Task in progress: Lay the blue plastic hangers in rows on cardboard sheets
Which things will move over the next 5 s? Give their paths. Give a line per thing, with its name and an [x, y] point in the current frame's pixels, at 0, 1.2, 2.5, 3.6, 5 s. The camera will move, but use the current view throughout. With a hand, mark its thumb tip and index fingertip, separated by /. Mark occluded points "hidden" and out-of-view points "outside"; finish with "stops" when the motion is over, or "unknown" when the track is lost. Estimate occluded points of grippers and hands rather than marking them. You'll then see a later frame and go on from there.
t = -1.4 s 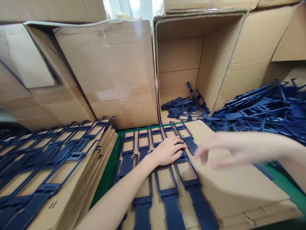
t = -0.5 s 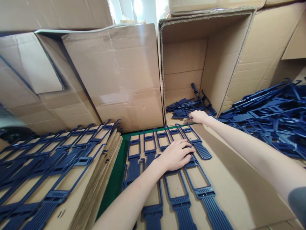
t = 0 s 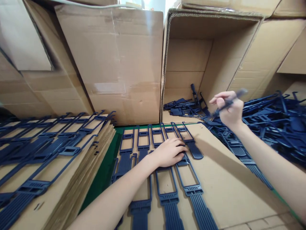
blue plastic hanger: [226, 105] [237, 182] [218, 188] stops
left hand: [184, 155]/[189, 152] [185, 154]/[190, 152] [184, 153]/[189, 149] [189, 155]/[191, 149] [192, 167]/[193, 153]
right hand: [218, 100]/[213, 99] [207, 159]/[197, 148] [205, 167]/[197, 164] [197, 131]/[193, 130] [187, 114]/[186, 114]

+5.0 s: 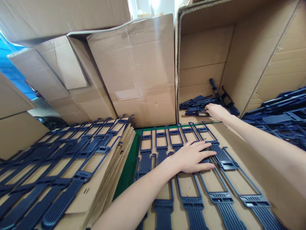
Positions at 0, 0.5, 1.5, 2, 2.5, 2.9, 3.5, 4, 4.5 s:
blue plastic hanger: [210, 112] [234, 97] [241, 145] [235, 140] [226, 139] stops
blue plastic hanger: hidden hidden hidden hidden hidden hidden [217, 115] [217, 115] [230, 93]
right hand: [207, 111]/[206, 111] [221, 95]/[224, 97] [246, 138]/[237, 137] [223, 136]/[221, 134] [219, 136]/[216, 133] [221, 126]/[218, 125] [218, 113]/[217, 114] [217, 117]/[214, 118] [225, 93]/[223, 91]

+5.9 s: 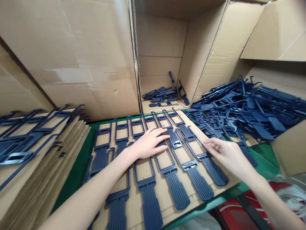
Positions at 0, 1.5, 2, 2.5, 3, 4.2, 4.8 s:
blue plastic hanger: [162, 104] [162, 104] [162, 104] [162, 104] [161, 105] [163, 122] [161, 126]
left hand: [168, 148]/[171, 138] [168, 149]/[171, 138] [167, 150]/[170, 139] [167, 149]/[169, 139] [167, 150]/[169, 139] [162, 128]/[167, 123] [159, 125]/[165, 131]
right hand: [205, 146]/[204, 146] [177, 136]/[173, 127] [175, 138]/[172, 128] [173, 129]/[169, 122] [159, 107]/[160, 105] [170, 130]/[163, 134] [166, 127]/[162, 120]

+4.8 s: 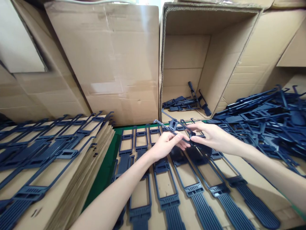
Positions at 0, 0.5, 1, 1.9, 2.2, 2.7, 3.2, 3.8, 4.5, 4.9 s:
blue plastic hanger: [187, 135] [252, 110] [236, 121] [217, 135] [215, 135] stops
left hand: [186, 135]/[191, 142] [189, 153]/[191, 145] [189, 159]/[192, 150] stops
right hand: [192, 137]/[186, 129] [240, 113]/[240, 113] unknown

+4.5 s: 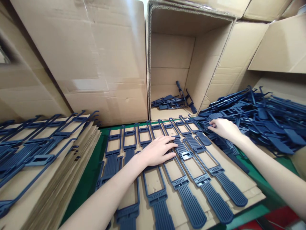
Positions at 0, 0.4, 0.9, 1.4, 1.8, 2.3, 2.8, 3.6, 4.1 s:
blue plastic hanger: hidden [216, 128] [224, 126] [237, 160] [235, 172] [235, 173] [236, 167] [238, 159] [228, 160]
right hand: [208, 127]/[209, 125] [209, 119]/[208, 117] [214, 101]/[208, 95] [213, 126]/[209, 121] [213, 141]/[213, 141] [220, 164]/[218, 155] [222, 160]/[222, 149] [223, 155]/[225, 148] [212, 150]/[215, 143]

